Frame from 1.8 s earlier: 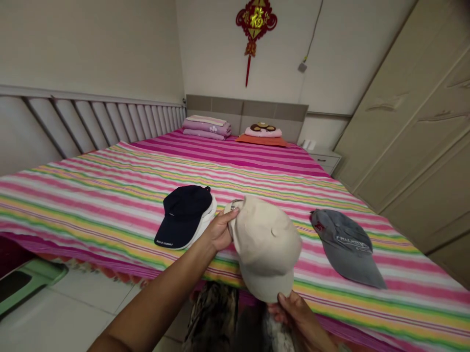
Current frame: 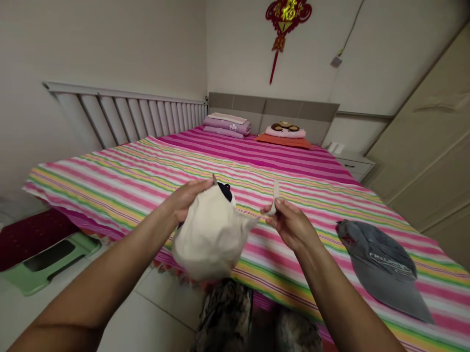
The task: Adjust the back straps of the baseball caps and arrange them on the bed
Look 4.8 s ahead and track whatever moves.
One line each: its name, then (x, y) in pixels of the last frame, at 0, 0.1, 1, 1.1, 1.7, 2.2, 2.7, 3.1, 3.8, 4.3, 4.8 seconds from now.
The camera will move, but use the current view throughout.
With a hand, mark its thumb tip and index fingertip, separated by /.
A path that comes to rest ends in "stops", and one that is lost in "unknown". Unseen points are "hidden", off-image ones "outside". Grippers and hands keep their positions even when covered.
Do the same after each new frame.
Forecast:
beige baseball cap: (211, 235) (210, 216) (206, 201) (205, 212) stops
gray baseball cap with lettering: (382, 264) (382, 264) (368, 251) (367, 250) (286, 276) (259, 283) (261, 326) (265, 330) outside outside outside
left hand: (218, 181)/(215, 190) (215, 164)/(212, 174) (226, 220)/(226, 207) (241, 240)/(242, 229) (253, 241)/(265, 246) (243, 245)/(245, 247) (255, 292)/(276, 247) (247, 294)/(258, 277) (264, 288)/(259, 283) (264, 289)/(260, 290) (259, 282)/(256, 284)
right hand: (273, 196)/(272, 204) (268, 182)/(266, 189) unknown

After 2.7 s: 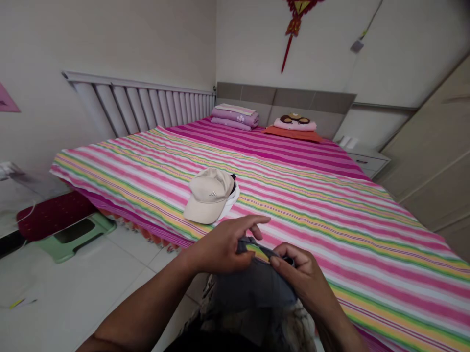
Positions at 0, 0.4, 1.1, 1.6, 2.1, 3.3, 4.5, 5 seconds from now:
gray baseball cap with lettering: (253, 281) (255, 282) (248, 298) (251, 303) (246, 298) (232, 281) (199, 193) (210, 189)
left hand: (251, 258)/(273, 222) (243, 255)/(255, 246) (259, 255)/(255, 252) (259, 256)/(256, 258) (255, 251)/(252, 254) (215, 240)/(214, 243) (194, 183)/(195, 186) (210, 180)/(210, 178)
right hand: (269, 255)/(271, 263) (279, 250)/(278, 248) (271, 260)/(261, 260) (268, 258)/(262, 264) (266, 263)/(256, 246) (281, 225)/(269, 239) (232, 204)/(230, 206) (224, 204)/(224, 201)

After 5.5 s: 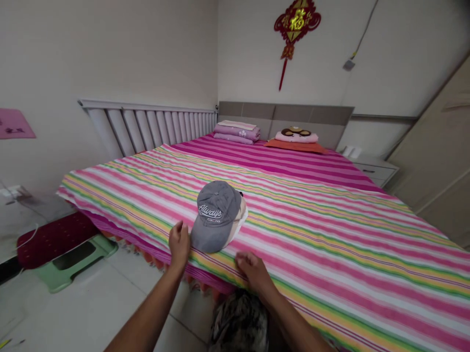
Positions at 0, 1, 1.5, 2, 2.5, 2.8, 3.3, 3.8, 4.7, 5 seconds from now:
gray baseball cap with lettering: (216, 214) (216, 214) (216, 214) (216, 214) (217, 213) (213, 214) (288, 305) outside outside outside
left hand: (191, 226)/(190, 224) (253, 260)/(253, 286) (267, 240)/(269, 281) (211, 250)/(213, 258) (204, 244)/(203, 245) (212, 247)/(207, 243) (239, 317)/(248, 309) (251, 325)/(260, 309) (249, 286)/(261, 296) (265, 329)/(281, 295)

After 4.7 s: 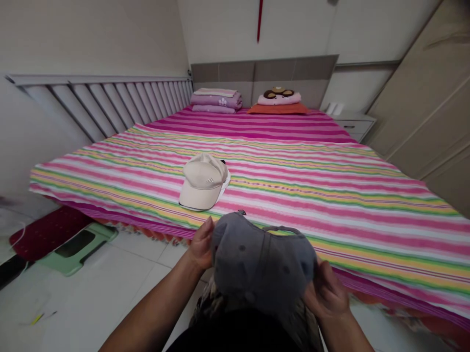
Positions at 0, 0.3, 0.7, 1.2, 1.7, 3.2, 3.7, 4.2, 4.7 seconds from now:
gray baseball cap with lettering: (263, 262) (267, 284) (267, 310) (262, 305) (261, 305) (244, 301) (237, 288) (239, 294) (241, 297)
left hand: (218, 222)/(230, 229) (231, 246)/(247, 226) (248, 245)/(258, 238) (256, 251)/(260, 225) (257, 244)/(262, 239) (258, 249)/(268, 244) (258, 251)/(259, 241) stops
right hand: (317, 263)/(297, 251) (317, 278)/(295, 257) (349, 291)/(334, 292) (339, 283)/(336, 291) (330, 270)/(315, 274) (272, 255)/(271, 270) (266, 251)/(261, 255) (266, 251)/(273, 264) (267, 250)/(269, 254)

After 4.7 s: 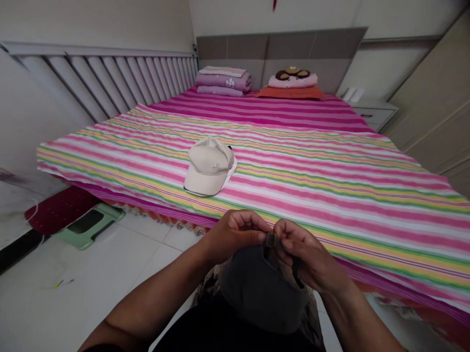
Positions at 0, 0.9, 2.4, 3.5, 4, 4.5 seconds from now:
left hand: (272, 238)/(270, 231) (272, 243)/(263, 236) (264, 240)/(258, 242) (272, 247)/(268, 244) (269, 248)/(264, 248) (282, 246)/(272, 248)
right hand: (279, 238)/(279, 242) (275, 243)/(283, 238) (270, 253)/(270, 243) (281, 233)/(278, 233) (284, 227)/(275, 238) (287, 221)/(285, 235)

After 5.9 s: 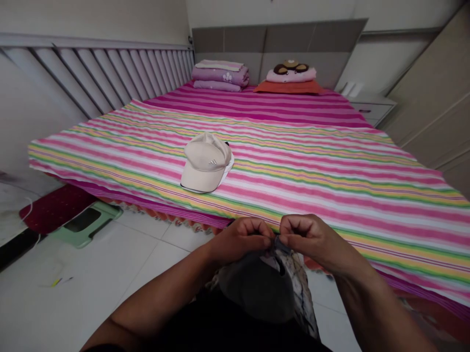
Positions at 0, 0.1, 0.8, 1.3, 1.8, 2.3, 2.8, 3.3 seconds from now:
gray baseball cap with lettering: (257, 285) (257, 284) (267, 259) (284, 237) (280, 215) (284, 216) (284, 219) (285, 223)
left hand: (276, 243)/(268, 243) (275, 241)/(270, 243) (273, 214)/(273, 218) (297, 193)/(289, 196) (297, 164)/(287, 176) (287, 172)/(280, 178) (280, 167)/(281, 178) (290, 186)/(281, 191)
right hand: (277, 238)/(292, 242) (277, 237)/(292, 241) (295, 207)/(283, 207) (296, 202)/(296, 196) (293, 176)/(291, 175) (291, 178)/(292, 174) (290, 185)/(290, 179) (296, 187)/(298, 187)

